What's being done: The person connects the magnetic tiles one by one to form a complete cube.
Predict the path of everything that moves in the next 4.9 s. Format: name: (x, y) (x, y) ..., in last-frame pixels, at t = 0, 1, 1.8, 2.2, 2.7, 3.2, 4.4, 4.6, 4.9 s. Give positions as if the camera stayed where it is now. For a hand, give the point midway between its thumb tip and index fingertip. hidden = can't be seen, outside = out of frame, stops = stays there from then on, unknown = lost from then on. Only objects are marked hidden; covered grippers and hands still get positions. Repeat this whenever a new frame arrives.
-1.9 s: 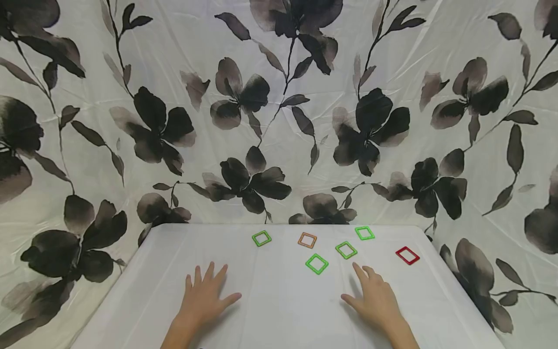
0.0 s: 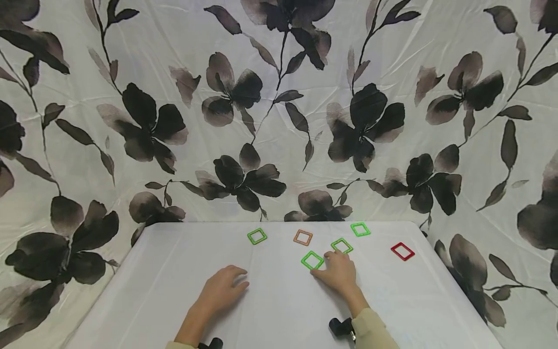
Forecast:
bright green square magnetic tile: (312, 261) (308, 266) (303, 275) (296, 279) (291, 281) stops
left hand: (241, 277) (254, 275) (269, 274) (271, 276) (273, 278) stops
right hand: (311, 262) (305, 267) (301, 273) (294, 277) (288, 280) (287, 280) (307, 251) (321, 241) (335, 240)

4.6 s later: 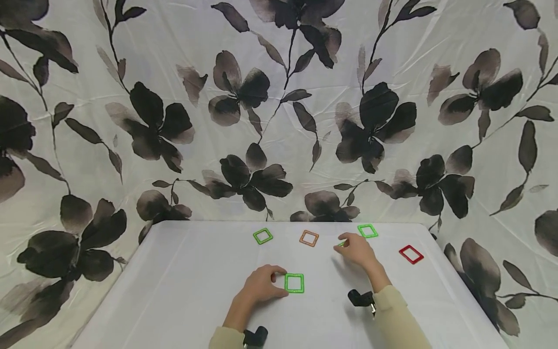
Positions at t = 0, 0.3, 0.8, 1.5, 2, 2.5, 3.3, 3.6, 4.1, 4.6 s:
green and red square magnetic tile: (346, 246) (346, 246) (348, 247) (349, 247) (343, 249) (336, 254) (317, 258) (313, 261) (304, 262) (297, 266)
right hand: (328, 242) (342, 242) (345, 249) (344, 250) (340, 245) (331, 247) (313, 253) (309, 255) (300, 258) (294, 260)

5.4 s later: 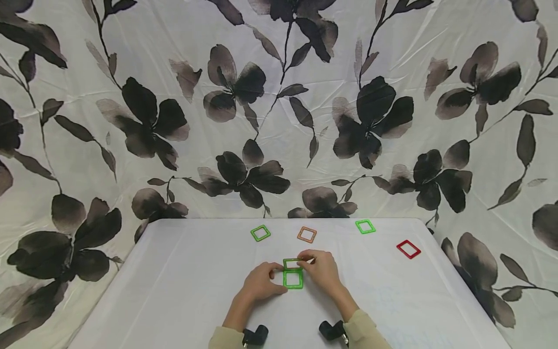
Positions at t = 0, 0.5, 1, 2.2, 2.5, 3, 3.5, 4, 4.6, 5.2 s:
left hand: (278, 277) (277, 276) (277, 276) (277, 270) (277, 271) (279, 278) (280, 283) (282, 286) stops
right hand: (289, 259) (289, 259) (288, 258) (287, 259) (286, 260) (284, 261) (284, 261) (284, 263) (285, 262) (305, 236)

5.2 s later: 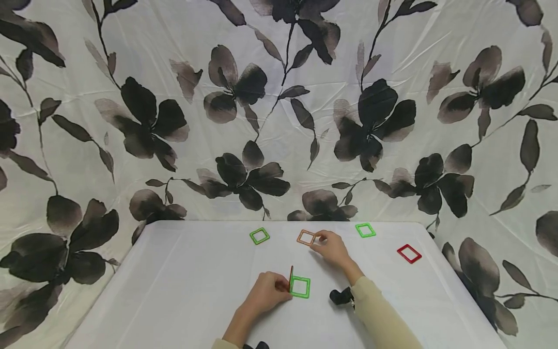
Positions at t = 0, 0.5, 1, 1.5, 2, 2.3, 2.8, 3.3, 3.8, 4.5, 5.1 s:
orange square magnetic tile: (306, 238) (306, 237) (306, 237) (306, 240) (308, 247) (312, 249) (311, 254) (308, 263) (305, 268) (303, 270) (303, 272)
right hand: (305, 240) (303, 238) (304, 235) (305, 236) (307, 242) (310, 245) (310, 252) (307, 260) (304, 265) (302, 267) (301, 269)

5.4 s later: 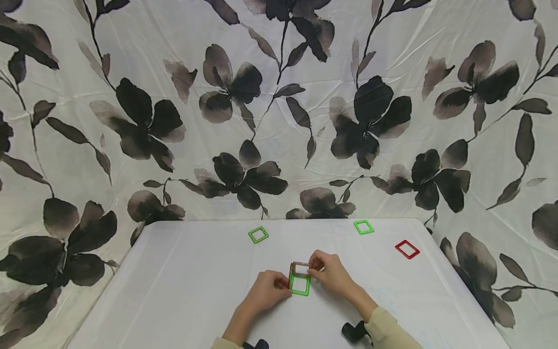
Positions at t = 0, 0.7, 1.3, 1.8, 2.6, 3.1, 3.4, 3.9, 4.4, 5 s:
green and red square magnetic tile: (291, 277) (291, 278) (291, 279) (290, 281) (295, 288) (297, 290) stops
left hand: (284, 287) (278, 268) (283, 263) (281, 265) (282, 276) (284, 278) stops
right hand: (300, 266) (299, 267) (299, 265) (296, 265) (290, 263) (288, 265) (288, 265) (289, 264) (325, 232) (355, 224)

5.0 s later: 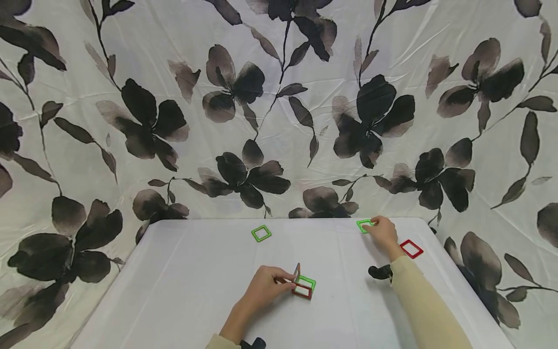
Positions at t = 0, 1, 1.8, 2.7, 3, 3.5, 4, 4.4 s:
bright green square magnetic tile: (366, 226) (366, 225) (367, 228) (355, 232) (346, 234) (335, 239) (324, 252) (317, 261)
right hand: (358, 223) (360, 227) (362, 224) (349, 230) (341, 232) (330, 237) (320, 250) (313, 258)

